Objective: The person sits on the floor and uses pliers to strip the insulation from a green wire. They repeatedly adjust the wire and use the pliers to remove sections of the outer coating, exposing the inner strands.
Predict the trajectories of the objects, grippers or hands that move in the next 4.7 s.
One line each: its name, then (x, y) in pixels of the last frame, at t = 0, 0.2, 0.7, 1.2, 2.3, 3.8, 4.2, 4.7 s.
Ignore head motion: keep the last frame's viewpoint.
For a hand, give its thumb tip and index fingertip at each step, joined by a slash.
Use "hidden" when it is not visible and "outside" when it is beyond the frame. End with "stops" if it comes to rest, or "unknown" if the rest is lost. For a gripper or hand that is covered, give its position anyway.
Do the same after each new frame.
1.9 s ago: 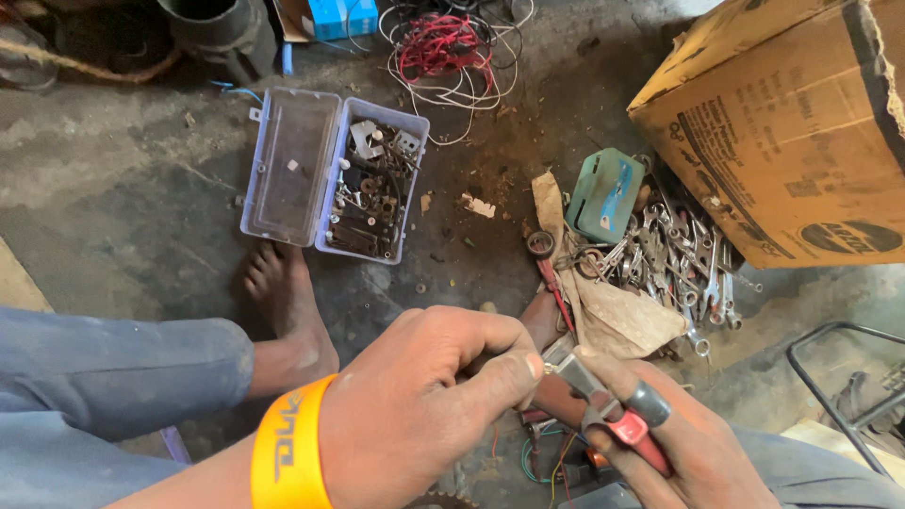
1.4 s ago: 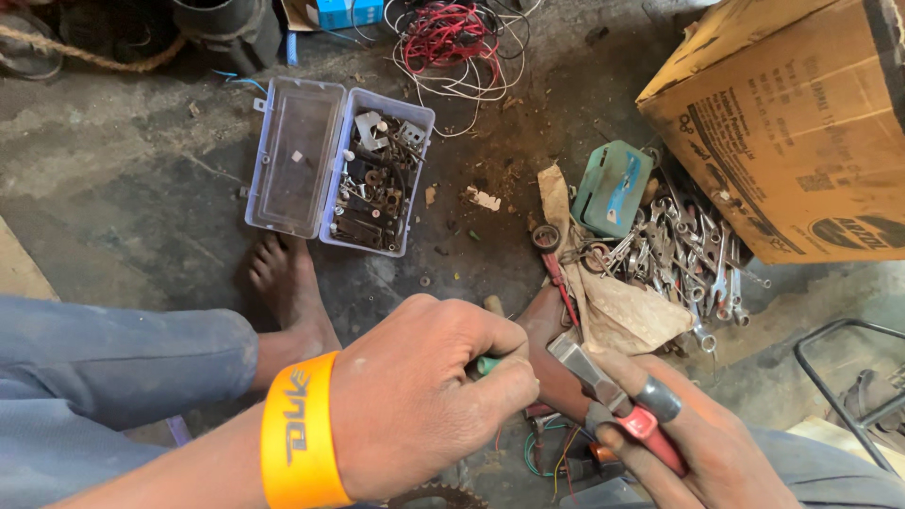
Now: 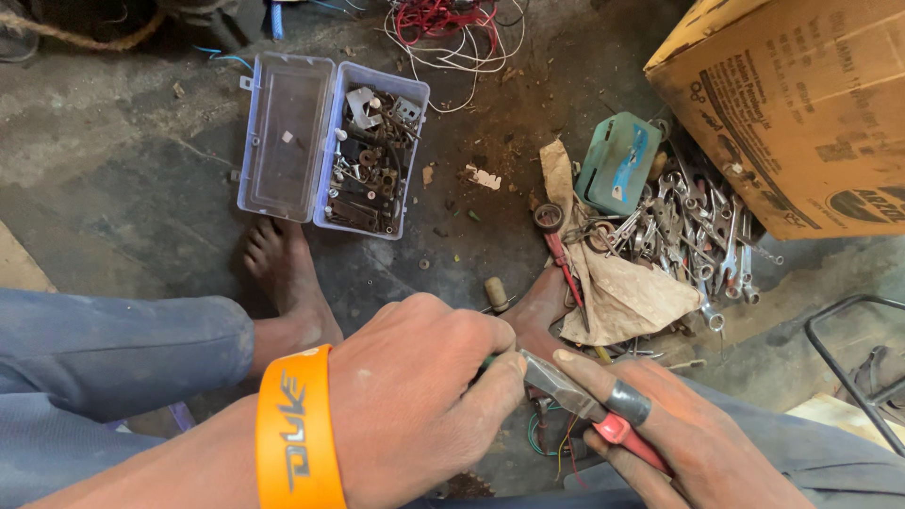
red-handled pliers: (600, 418) (601, 418) (583, 405) (604, 388) (600, 429) (614, 353) (614, 401) (750, 398)
green insulated wire: (489, 361) (489, 362) (490, 320) (484, 343) (497, 364) (543, 247) (513, 270) (520, 299)
left hand: (506, 399)/(505, 372) (512, 400)/(511, 370) (518, 336)/(497, 341) (513, 351)/(496, 379) (521, 384)/(484, 402) (588, 279)/(533, 282) (539, 290)/(517, 305) (520, 267)/(491, 318)
right hand: (595, 436)/(567, 360) (604, 441)/(573, 357) (570, 423)/(562, 350) (595, 415)/(583, 330) (601, 461)/(569, 375) (589, 383)/(582, 360) (589, 414)/(572, 373) (645, 405)/(624, 361)

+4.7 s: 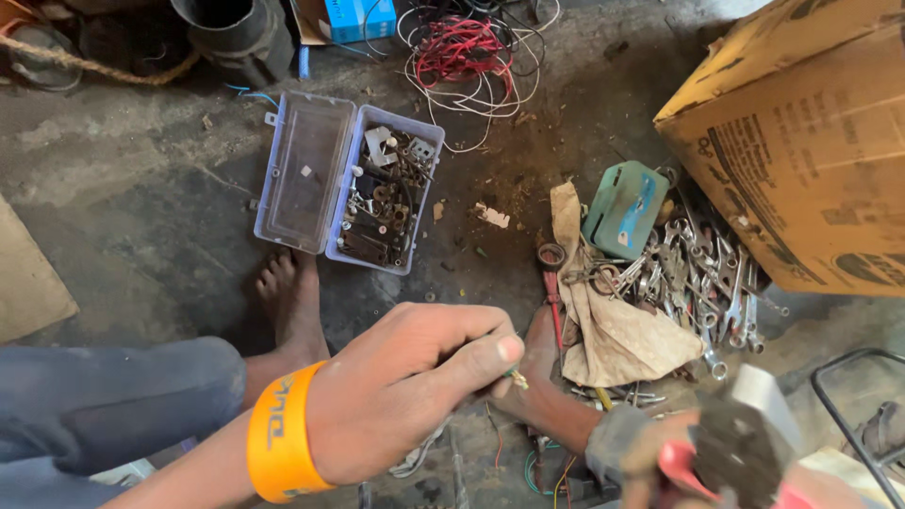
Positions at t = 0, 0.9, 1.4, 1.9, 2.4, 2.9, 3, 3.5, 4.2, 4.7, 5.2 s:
red-handled pliers: (735, 474) outside (599, 436) (636, 452) (631, 465) (629, 466) (629, 467) (587, 456) outside (570, 442) (592, 411)
green insulated wire: (509, 372) (518, 499) (509, 444) (501, 395) (497, 399) (493, 399) (493, 399) (490, 372) (479, 377) (461, 338) (501, 352)
left hand: (510, 344)/(481, 385) (531, 488)/(510, 505) (555, 386)/(499, 409) (538, 404)/(511, 432) (536, 407)/(508, 442) (530, 409)/(507, 447) (530, 410)/(501, 444) (531, 388)/(484, 408) (508, 399)/(492, 404) (490, 350)/(477, 381) (527, 369)/(532, 377)
right hand: (633, 469)/(614, 422) outside (615, 481)/(631, 455) (617, 483)/(615, 423) (621, 503)/(612, 426) (620, 506)/(608, 438) (618, 505)/(610, 441) (544, 501)/(560, 457) outside (550, 471)/(534, 439) (574, 437)/(574, 405)

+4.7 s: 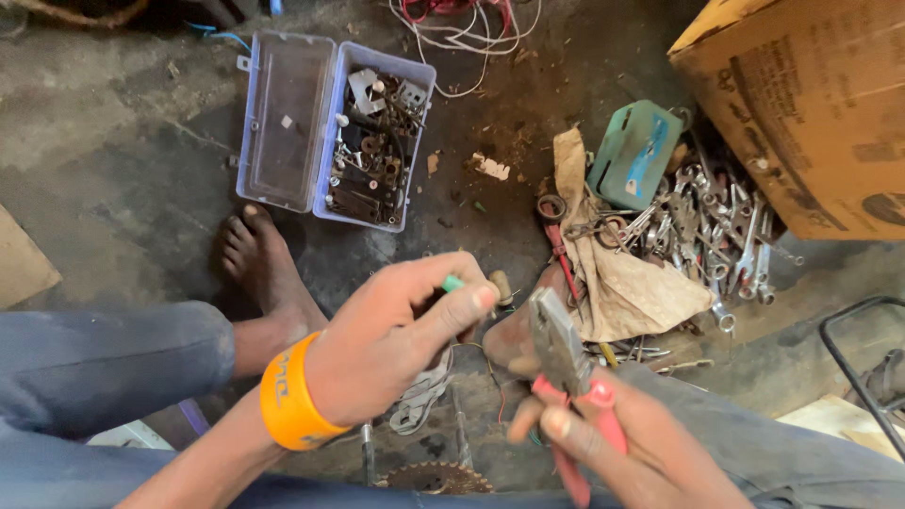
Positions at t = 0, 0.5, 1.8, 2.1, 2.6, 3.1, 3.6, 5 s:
red-handled pliers: (573, 392) (596, 359) (612, 393) (619, 402) (599, 403) (601, 400) (610, 400) (611, 410)
green insulated wire: (455, 286) (499, 298) (516, 295) (514, 300) (492, 297) (508, 294) (510, 301) (525, 335)
left hand: (487, 297)/(474, 331) (527, 314)/(533, 323) (531, 326)/(538, 306) (536, 320)/(536, 321) (528, 305)/(513, 327) (536, 314)/(553, 311) (539, 322)/(554, 318) (534, 345)/(546, 368)
right hand: (553, 420)/(535, 389) (578, 386)/(578, 354) (593, 423)/(585, 414) (602, 437)/(583, 425) (574, 431)/(563, 408) (588, 436)/(556, 407) (590, 432)/(582, 424) (567, 429)/(557, 388)

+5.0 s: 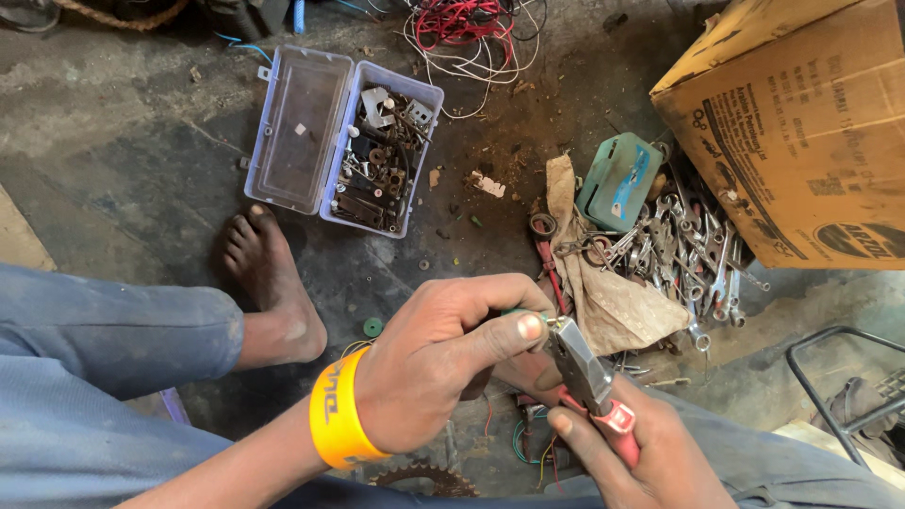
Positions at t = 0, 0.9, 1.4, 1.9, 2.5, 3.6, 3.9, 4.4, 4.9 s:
red-handled pliers: (598, 404) (604, 371) (594, 394) (606, 395) (608, 402) (633, 371) (635, 380) (607, 388) (604, 382)
green insulated wire: (529, 314) (537, 286) (541, 294) (552, 305) hidden (549, 319) (550, 327) (528, 320) (494, 336)
left hand: (539, 320)/(546, 347) (526, 305)/(533, 282) (529, 313)/(552, 276) (524, 320)/(563, 284) (539, 321)/(558, 323) (539, 326)/(559, 324) (540, 336)/(560, 329) (525, 335)/(531, 324) (520, 348)/(516, 354)
right hand: (557, 423)/(548, 384) (589, 389)/(584, 319) (579, 423)/(550, 390) (585, 426)/(571, 400) (576, 420)/(573, 377) (634, 393)/(619, 315) (641, 400)/(609, 322) (589, 409)/(594, 372) (612, 397)/(586, 308)

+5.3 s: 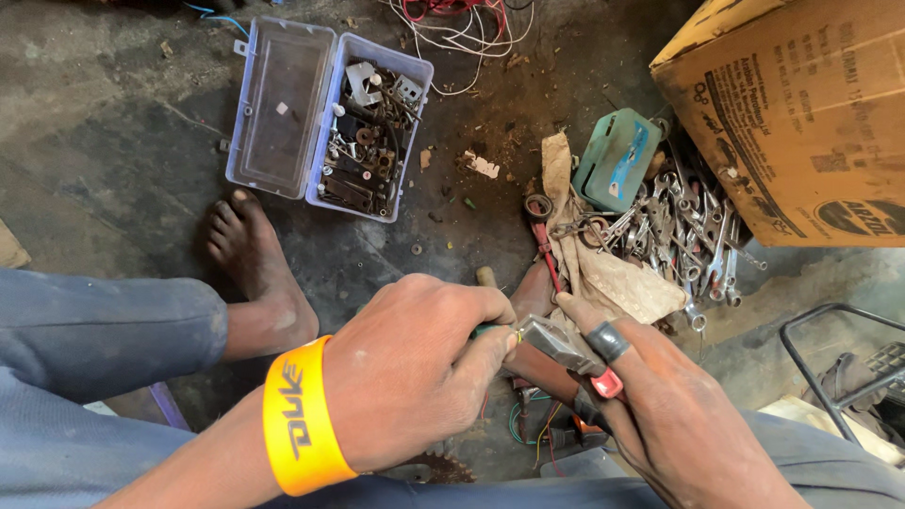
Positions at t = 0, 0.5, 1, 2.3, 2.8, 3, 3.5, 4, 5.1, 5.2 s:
red-handled pliers: (594, 372) (584, 378) (584, 385) (627, 371) (630, 379) (630, 379) (623, 384) (619, 384) stops
green insulated wire: (486, 331) (490, 322) (515, 324) (541, 330) (552, 333) (553, 334) hidden hidden (516, 313) (517, 315)
left hand: (506, 341)/(500, 345) (504, 335)/(500, 331) (510, 345)/(496, 334) (532, 317)/(519, 373) (540, 330)/(509, 379) (545, 330)/(504, 379) (544, 338)/(502, 379) (539, 336)/(500, 373) (535, 336)/(534, 335) (529, 338)/(529, 331)
right hand: (602, 390)/(573, 299) (574, 401)/(558, 322) (551, 405)/(536, 368) (603, 392)/(601, 312) (601, 401)/(596, 347) (600, 402)/(591, 329) (595, 408)/(589, 332) (588, 405)/(580, 346) (582, 400)/(573, 369) (581, 401)/(560, 359)

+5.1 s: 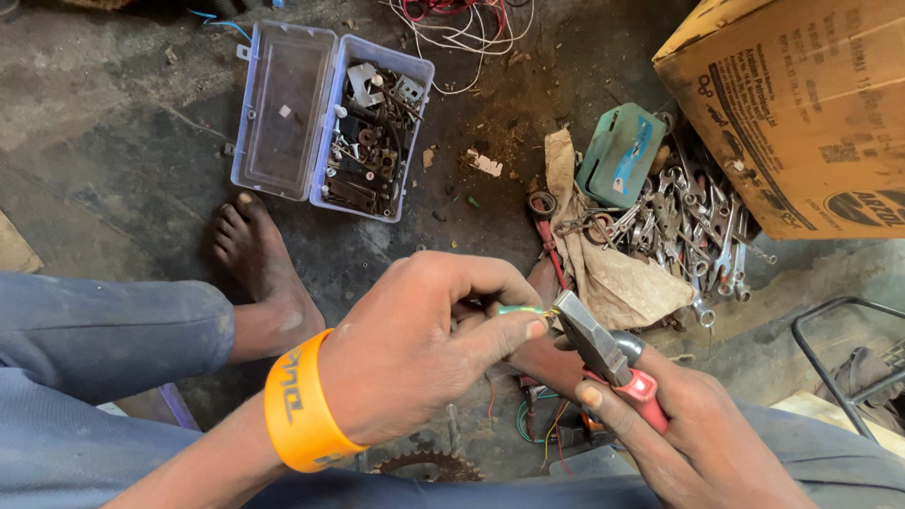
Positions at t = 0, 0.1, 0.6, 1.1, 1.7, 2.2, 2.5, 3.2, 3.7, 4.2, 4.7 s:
red-handled pliers: (621, 378) (621, 379) (616, 358) (613, 351) (621, 365) (614, 402) (593, 373) (608, 367) (606, 367) (606, 369) (662, 362)
green insulated wire: (519, 310) (520, 311) (512, 297) (521, 309) (548, 307) (555, 306) (547, 303) (556, 319) (555, 322) (553, 327) (528, 297)
left hand: (538, 332)/(537, 332) (532, 334)/(533, 327) (531, 316)/(520, 313) (538, 327)/(518, 340) (540, 324)/(552, 336) (541, 322)/(555, 318) (541, 319)/(555, 331) (546, 334)/(557, 335) (543, 338)/(558, 330) (547, 343)/(546, 327) (535, 316)/(532, 328)
right hand: (588, 396)/(579, 366) (587, 397)/(565, 355) (595, 375)/(592, 295) (624, 368)/(603, 278) (588, 378)/(581, 322) (601, 417)/(545, 399) (573, 393)/(544, 354) (581, 384)/(562, 347) (575, 388)/(557, 345) (574, 381)/(564, 344) (610, 365)/(618, 330)

